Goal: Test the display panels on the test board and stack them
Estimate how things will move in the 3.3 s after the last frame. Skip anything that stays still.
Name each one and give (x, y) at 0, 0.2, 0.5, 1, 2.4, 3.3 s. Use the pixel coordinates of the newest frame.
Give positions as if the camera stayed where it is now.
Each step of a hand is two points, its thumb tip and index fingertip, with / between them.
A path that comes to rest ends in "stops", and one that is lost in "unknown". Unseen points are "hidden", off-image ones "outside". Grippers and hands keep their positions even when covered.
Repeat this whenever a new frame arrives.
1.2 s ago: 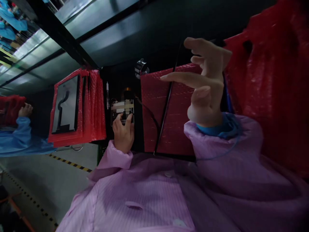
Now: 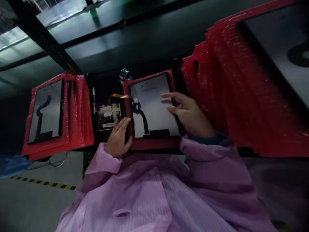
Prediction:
orange test flex cable: (119, 97) (119, 97) (128, 93) (127, 100) (129, 107) (107, 91)
left hand: (130, 135)/(131, 118) (129, 133)/(134, 120) (121, 101)/(129, 96) (125, 99)/(126, 101) (128, 107)/(127, 111) (144, 133)/(150, 115)
right hand: (169, 109)/(161, 97) (165, 102)/(160, 93) (135, 98)/(137, 94) (132, 105)/(133, 107) (130, 109)/(131, 111) (157, 75)/(155, 78)

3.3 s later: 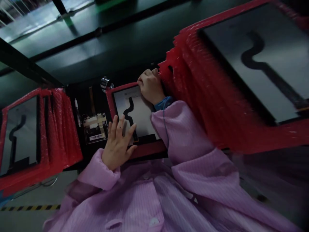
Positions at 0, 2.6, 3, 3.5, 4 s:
display panel with black ribbon cable: (137, 115) (100, 187) (100, 187) hidden hidden
red bubble-wrap sleeve: (137, 120) (100, 189) (100, 189) hidden hidden
display panel with black ribbon cable: (263, 61) (263, 61) (263, 61) (263, 61) (212, 122)
red bubble-wrap sleeve: (258, 70) (258, 70) (258, 70) (258, 70) (208, 127)
left hand: (134, 142)/(136, 124) (62, 161)/(52, 161) (133, 164)/(138, 156) (158, 156)/(165, 149) (183, 137)/(172, 130)
right hand: (139, 82)/(137, 85) (125, 108)/(122, 106) (160, 132)/(157, 126) (248, 126)/(258, 121) (171, 171)/(155, 171)

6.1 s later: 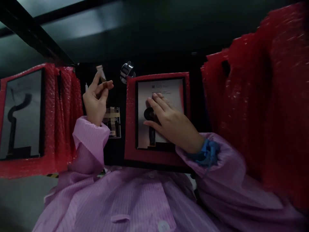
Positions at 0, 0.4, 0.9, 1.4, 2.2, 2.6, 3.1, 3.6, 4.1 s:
orange test flex cable: (103, 77) (116, 86) (119, 93) (120, 94) (123, 96) (132, 108) (133, 112) (134, 113) (136, 112)
left hand: (109, 86)/(103, 72) (119, 86)/(119, 86) (122, 91)/(124, 96) (120, 92)/(124, 95) (126, 95)/(127, 101) (130, 109)/(131, 112) (133, 114)/(132, 117) (135, 112)/(132, 116) (136, 113)/(133, 117)
right hand: (145, 121)/(145, 100) (145, 120)/(141, 101) (144, 121)/(143, 101) (145, 120)/(144, 100) (162, 103)/(162, 83) (141, 118)/(145, 123) (140, 115)/(142, 119) stops

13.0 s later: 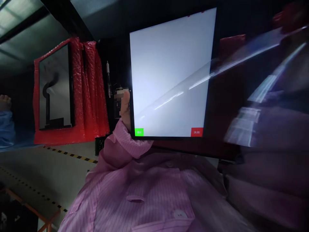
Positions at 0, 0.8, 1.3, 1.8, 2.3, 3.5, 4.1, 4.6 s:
display panel with black ribbon cable: hidden (173, 77) (177, 82) (203, 93) (222, 96) (222, 108) (219, 96) (184, 96)

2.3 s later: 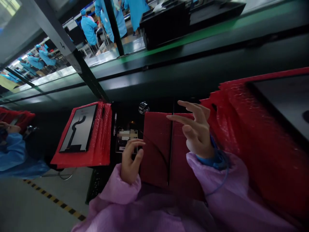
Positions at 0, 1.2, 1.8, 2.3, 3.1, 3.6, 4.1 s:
display panel with black ribbon cable: (171, 142) (175, 148) (182, 144) (169, 141) (168, 139) stops
orange test flex cable: (136, 125) (136, 125) (136, 125) (136, 125) (146, 121) (145, 126) (143, 130)
left hand: (139, 148)/(145, 145) (137, 155)/(138, 145) (143, 161)/(149, 151) (145, 161)/(151, 150) (143, 122)/(146, 119) (144, 126)/(145, 128) (144, 127)/(145, 131)
right hand: (184, 127)/(166, 119) (182, 130)/(174, 117) (201, 135)/(205, 120) (184, 140)/(184, 126) (147, 127)/(144, 124) (148, 131)/(146, 120) (147, 133)/(146, 133)

